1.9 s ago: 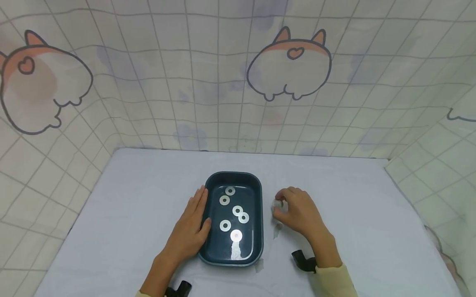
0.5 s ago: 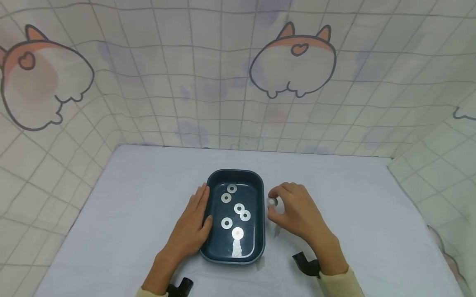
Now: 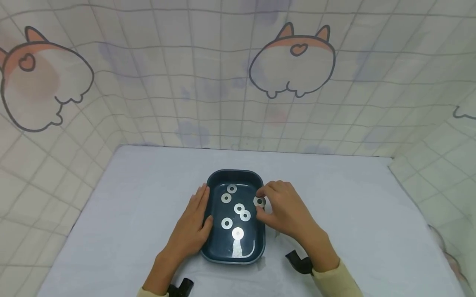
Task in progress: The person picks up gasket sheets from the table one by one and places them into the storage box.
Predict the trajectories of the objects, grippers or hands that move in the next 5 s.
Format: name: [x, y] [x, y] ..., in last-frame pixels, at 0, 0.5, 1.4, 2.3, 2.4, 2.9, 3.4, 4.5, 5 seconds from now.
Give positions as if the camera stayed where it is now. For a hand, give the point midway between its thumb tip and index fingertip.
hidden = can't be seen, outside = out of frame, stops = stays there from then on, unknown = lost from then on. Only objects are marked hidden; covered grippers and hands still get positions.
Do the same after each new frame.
silver ring gasket: [260, 201] [245, 203] [229, 205] [225, 212] stops
right hand: [258, 200] [244, 203] [227, 203] [238, 200] [243, 198] [262, 191] [274, 187] [279, 191] [281, 192]

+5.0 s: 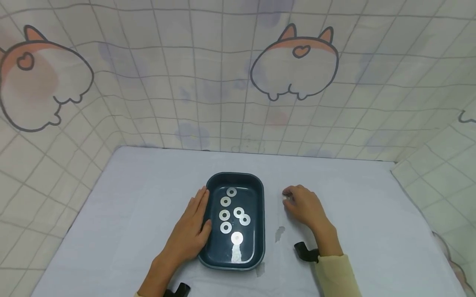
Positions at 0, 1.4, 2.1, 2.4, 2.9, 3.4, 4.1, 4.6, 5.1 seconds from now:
silver ring gasket: hidden [283, 202] [284, 203] [284, 202] [282, 203] [281, 203] [275, 204] [267, 206] [264, 204]
right hand: [282, 195] [282, 200] [281, 200] [283, 200] [280, 201] [277, 201] [271, 202] [265, 204] [262, 204]

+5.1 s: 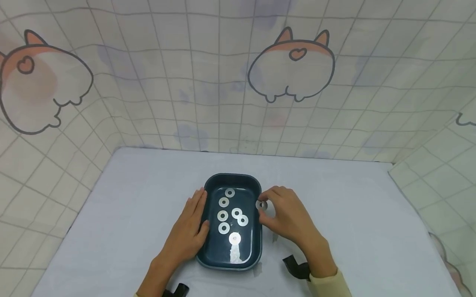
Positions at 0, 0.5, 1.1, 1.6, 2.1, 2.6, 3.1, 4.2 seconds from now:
silver ring gasket: [261, 205] [259, 207] [252, 213] [252, 213] [247, 215] [248, 215] [249, 220] [245, 233]
right hand: [259, 204] [257, 206] [250, 211] [250, 212] [245, 214] [246, 214] [247, 218] [252, 218]

